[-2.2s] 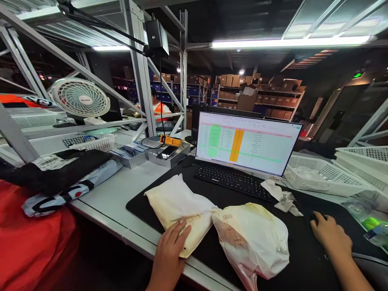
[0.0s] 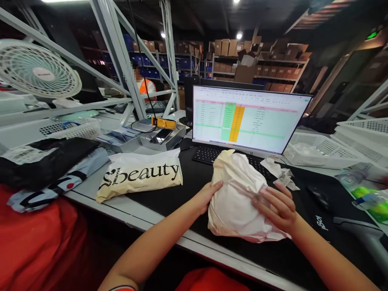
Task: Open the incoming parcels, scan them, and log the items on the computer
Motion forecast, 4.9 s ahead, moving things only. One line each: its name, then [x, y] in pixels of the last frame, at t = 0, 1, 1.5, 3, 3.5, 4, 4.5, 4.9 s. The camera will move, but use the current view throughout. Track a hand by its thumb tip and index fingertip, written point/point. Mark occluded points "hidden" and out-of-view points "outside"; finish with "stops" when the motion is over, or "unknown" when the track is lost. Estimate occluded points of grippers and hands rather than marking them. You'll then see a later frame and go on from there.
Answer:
plain white and cream mailer: [241, 198] [224, 187] [235, 207] [241, 200] [243, 197] [245, 189] [243, 187] [234, 183]
left hand: [223, 182]/[228, 185] [206, 193]/[209, 194] [212, 205]/[212, 183] [260, 176]/[255, 177] [251, 171]/[248, 174] [239, 165]/[239, 169] [224, 174]/[223, 176] [206, 170]/[206, 173]
right hand: [260, 202]/[252, 207] [254, 165]/[251, 167] [255, 183]/[257, 166] [258, 175]/[255, 175] [267, 170]/[263, 171] [271, 164]/[267, 168] [262, 159]/[259, 162] [264, 158]/[262, 160]

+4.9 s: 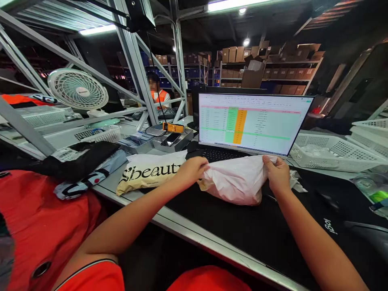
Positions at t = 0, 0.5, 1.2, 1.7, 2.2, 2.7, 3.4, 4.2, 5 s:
plain white and cream mailer: [234, 180] [223, 179] [227, 193] [230, 187] [232, 202] [240, 210] [241, 209] [241, 214] [238, 209]
left hand: [208, 168]/[208, 170] [195, 164]/[190, 169] [227, 179]/[226, 170] [199, 179]/[198, 182] [228, 193]/[232, 191] [234, 187]/[236, 186] [231, 180]/[230, 180] [231, 190]/[233, 189] [230, 180]/[234, 182]
right hand: [262, 157]/[262, 160] [256, 152]/[255, 153] [248, 173]/[244, 175] [262, 160]/[261, 161] [270, 180]/[271, 171] [266, 238]/[261, 229] [271, 240]/[267, 236] [253, 258]/[260, 262] [229, 205]/[224, 206]

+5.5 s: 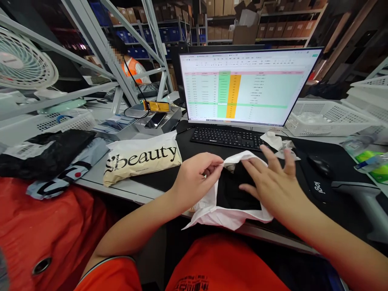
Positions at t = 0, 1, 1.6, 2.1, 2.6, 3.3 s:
plain white and cream mailer: [232, 194] [233, 175] [198, 170] [195, 160] [197, 160] [195, 165]
gray handheld barcode scanner: [364, 199] [364, 199] [364, 199] [364, 199] [360, 190] [264, 164]
left hand: [221, 168]/[224, 167] [199, 173]/[203, 175] [159, 149]/[158, 152] [168, 157]/[158, 149] [177, 169]/[174, 173] [179, 179]/[177, 173]
right hand: [242, 184]/[240, 166] [259, 149]/[253, 135] [232, 137]/[232, 141] [272, 150]/[272, 149] [340, 183]/[349, 198] [256, 176]/[255, 178]

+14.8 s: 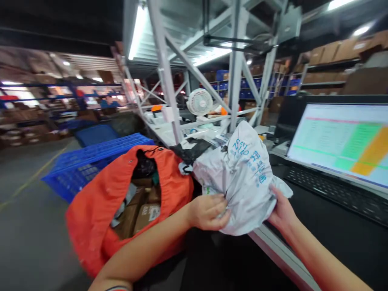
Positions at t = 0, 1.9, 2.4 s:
pale gray mailer with blue print: [241, 179] [223, 173] [223, 173]

